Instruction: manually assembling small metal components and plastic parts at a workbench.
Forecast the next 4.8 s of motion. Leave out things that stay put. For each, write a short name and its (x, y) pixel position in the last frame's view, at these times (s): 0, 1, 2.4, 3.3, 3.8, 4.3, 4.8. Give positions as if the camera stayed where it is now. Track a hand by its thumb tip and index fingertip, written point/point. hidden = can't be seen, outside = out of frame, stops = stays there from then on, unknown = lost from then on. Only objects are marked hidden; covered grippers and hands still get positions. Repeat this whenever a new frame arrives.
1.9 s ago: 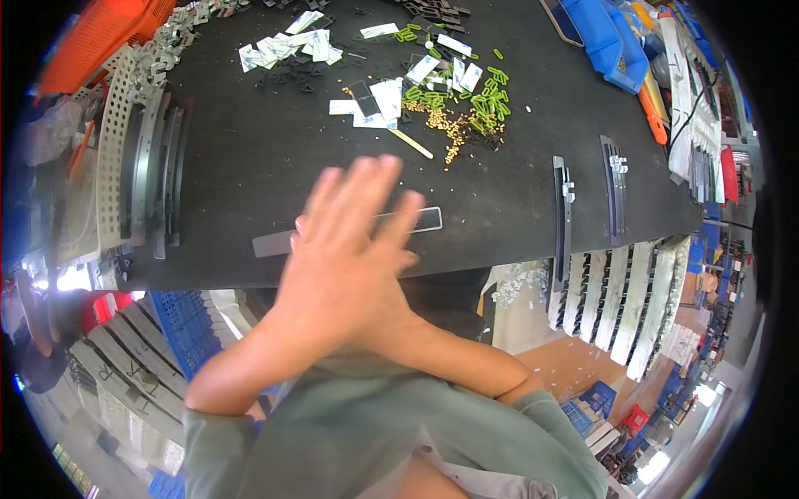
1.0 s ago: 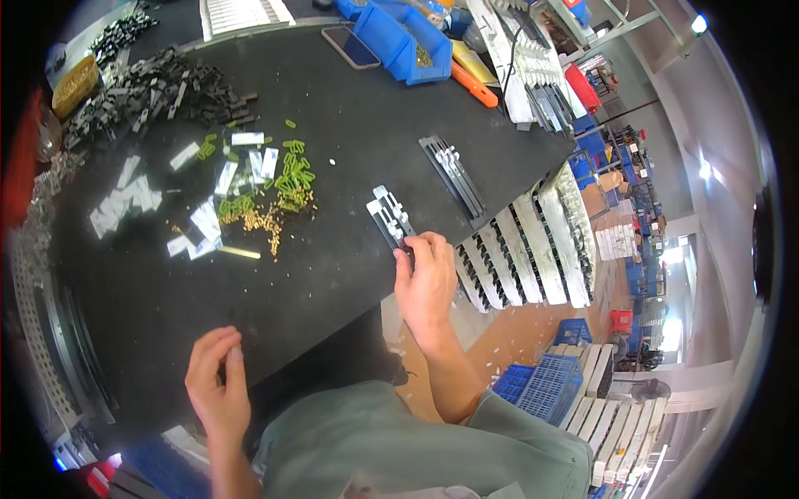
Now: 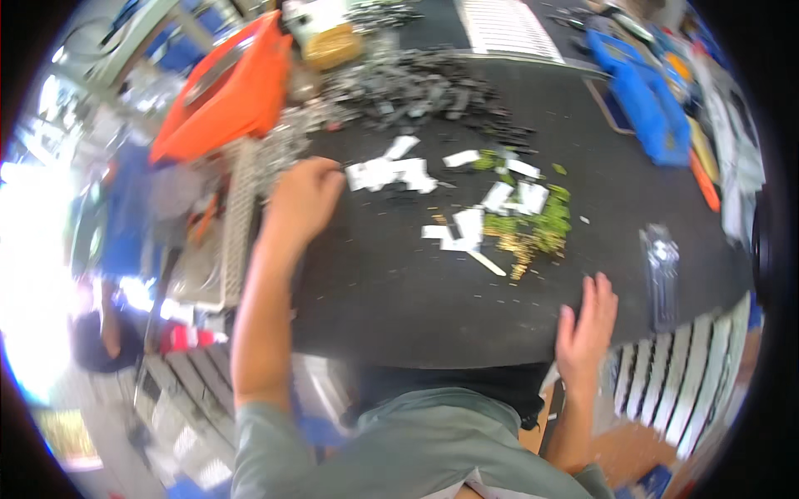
small U-shaped metal bracket: hidden (411, 275) hidden (449, 344) (427, 344) (448, 335) (484, 346)
left hand: (330, 176)/(325, 167) (385, 277)/(392, 254) (435, 353)/(441, 348) (437, 331)/(441, 325) (421, 323)/(416, 329) (393, 308)/(391, 303) (436, 301)/(436, 289)
right hand: (565, 308)/(587, 277) (485, 327)/(491, 297) (456, 349)/(439, 336) (465, 340)/(453, 341) (432, 339)/(426, 339) (458, 329)/(447, 326) (488, 352)/(481, 337)

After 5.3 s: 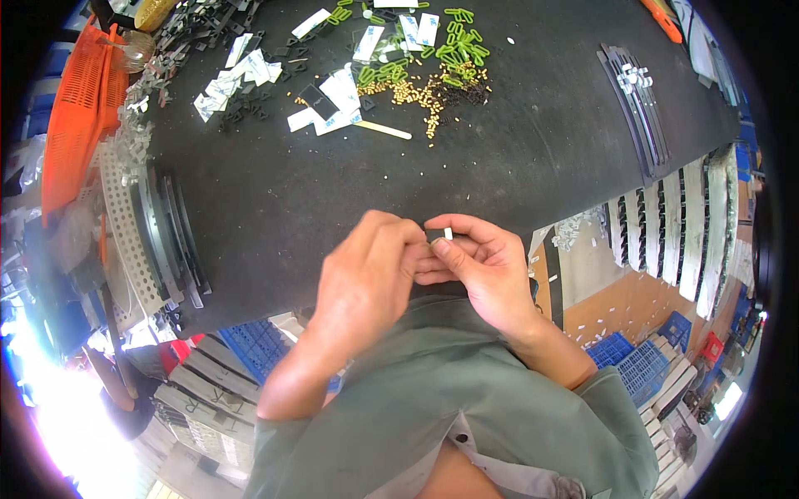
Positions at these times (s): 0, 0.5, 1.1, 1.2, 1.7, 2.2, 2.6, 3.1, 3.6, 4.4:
small U-shaped metal bracket: (437, 235) (433, 234) (432, 255) (430, 264) (418, 276) (436, 241) (499, 170) (499, 145) (497, 155) (479, 167)
left hand: (407, 237)/(407, 231) (410, 255)/(413, 242) (392, 263)/(396, 251) (400, 266)/(403, 255) (392, 273)/(392, 262) (416, 258)/(408, 232) (427, 190)/(418, 172) (425, 157)/(416, 151) (421, 154)/(414, 151) (459, 200)/(462, 185)
right hand: (441, 240)/(426, 222) (444, 239)/(428, 221) (437, 266)/(425, 243) (433, 276)/(422, 251) (420, 282)/(409, 259) (442, 252)/(429, 226) (511, 174)/(504, 161) (514, 158)/(511, 143) (507, 163)/(504, 145) (472, 200)/(472, 171)

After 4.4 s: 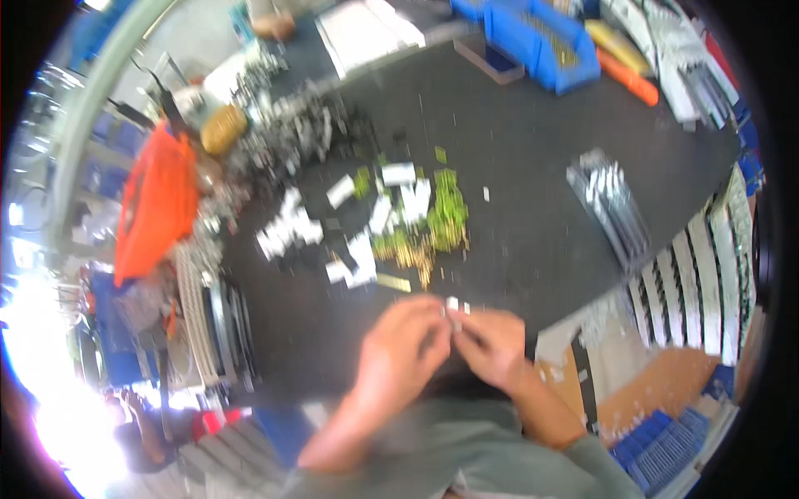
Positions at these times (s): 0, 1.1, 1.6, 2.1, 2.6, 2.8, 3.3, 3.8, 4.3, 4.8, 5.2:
small U-shaped metal bracket: (458, 307) hidden hidden (378, 352) (409, 334) (403, 335) (378, 341) (398, 344) (378, 346) (377, 348) (379, 358)
flat gray metal slider strip with tab: hidden hidden hidden hidden hidden hidden hidden (315, 366) (367, 358) (338, 371) (317, 379)
left hand: (441, 333)/(441, 323) (377, 347)/(367, 348) (367, 356)/(354, 347) (370, 367)/(362, 350) (295, 272)/(291, 260) (276, 191)/(271, 182) (220, 342)/(219, 330) (370, 380)/(363, 366) (372, 366)/(358, 346) (371, 369)/(359, 348) (371, 378)/(363, 360)
right hand: (458, 330)/(452, 311) (399, 335)/(390, 329) (383, 337)/(376, 332) (387, 357)/(380, 341) (409, 337)/(402, 330) (403, 337)/(394, 330) (382, 345)/(375, 339) (397, 348)/(389, 340) (383, 349)/(375, 339) (382, 353)/(371, 343) (385, 359)/(374, 351)

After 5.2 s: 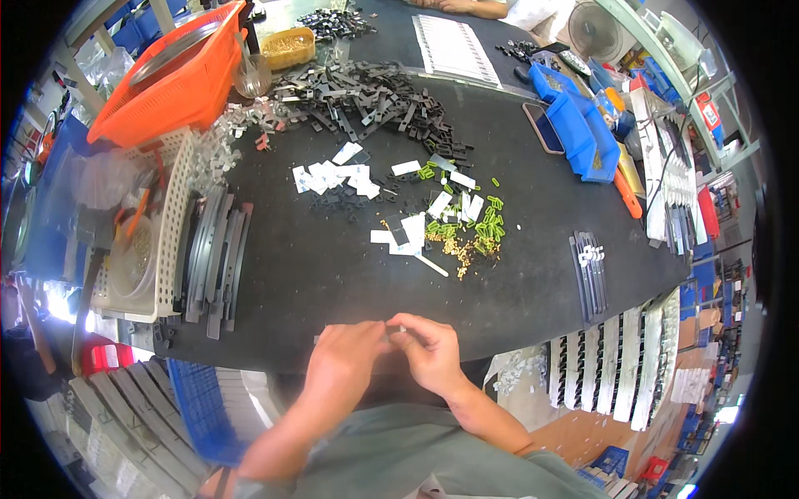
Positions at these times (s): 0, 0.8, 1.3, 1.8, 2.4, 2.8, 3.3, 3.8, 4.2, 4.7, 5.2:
small U-shaped metal bracket: (395, 329) (398, 321) (399, 320) (396, 324) (398, 325) (404, 326) (428, 341) (460, 310) (483, 311) (494, 305) (520, 295)
flat gray metal slider strip with tab: (317, 338) (387, 332) (387, 330) (380, 334) (384, 329) (391, 331) (416, 346) (419, 308) (436, 310) (451, 299) (485, 283)
left hand: (383, 348)/(382, 327) (387, 341)/(382, 315) (388, 340)/(383, 314) (385, 339)/(384, 319) (380, 337)/(379, 322) (383, 340)/(386, 323) (410, 355)/(414, 337) (397, 311)/(400, 291) (482, 493)/(512, 479) (455, 476)/(462, 483) (426, 145)/(418, 139)
right hand: (396, 333)/(388, 322) (399, 324)/(392, 312) (399, 324)/(392, 314) (398, 328)/(391, 317) (399, 329)/(391, 317) (401, 333)/(397, 319) (425, 347)/(420, 335) (458, 312)/(451, 301) (473, 315)/(468, 302) (486, 307)/(482, 295) (517, 296)/(516, 287)

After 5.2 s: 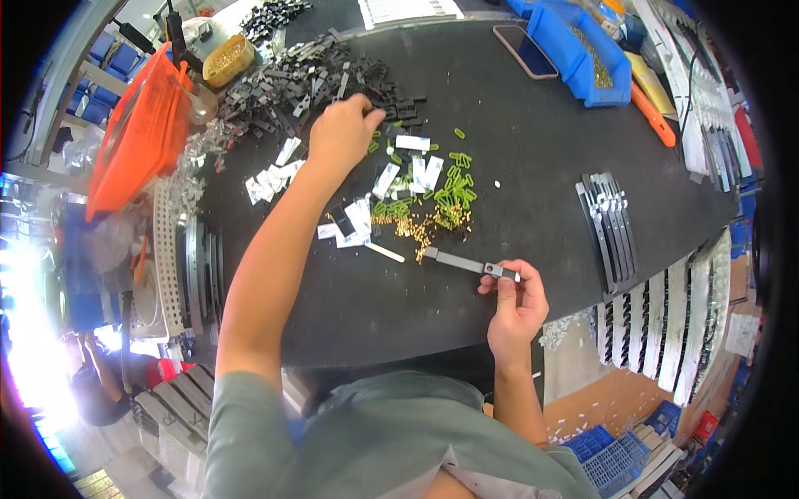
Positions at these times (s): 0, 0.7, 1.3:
left hand: (374, 115)/(367, 110) (310, 286)/(311, 271) (376, 145)/(369, 141)

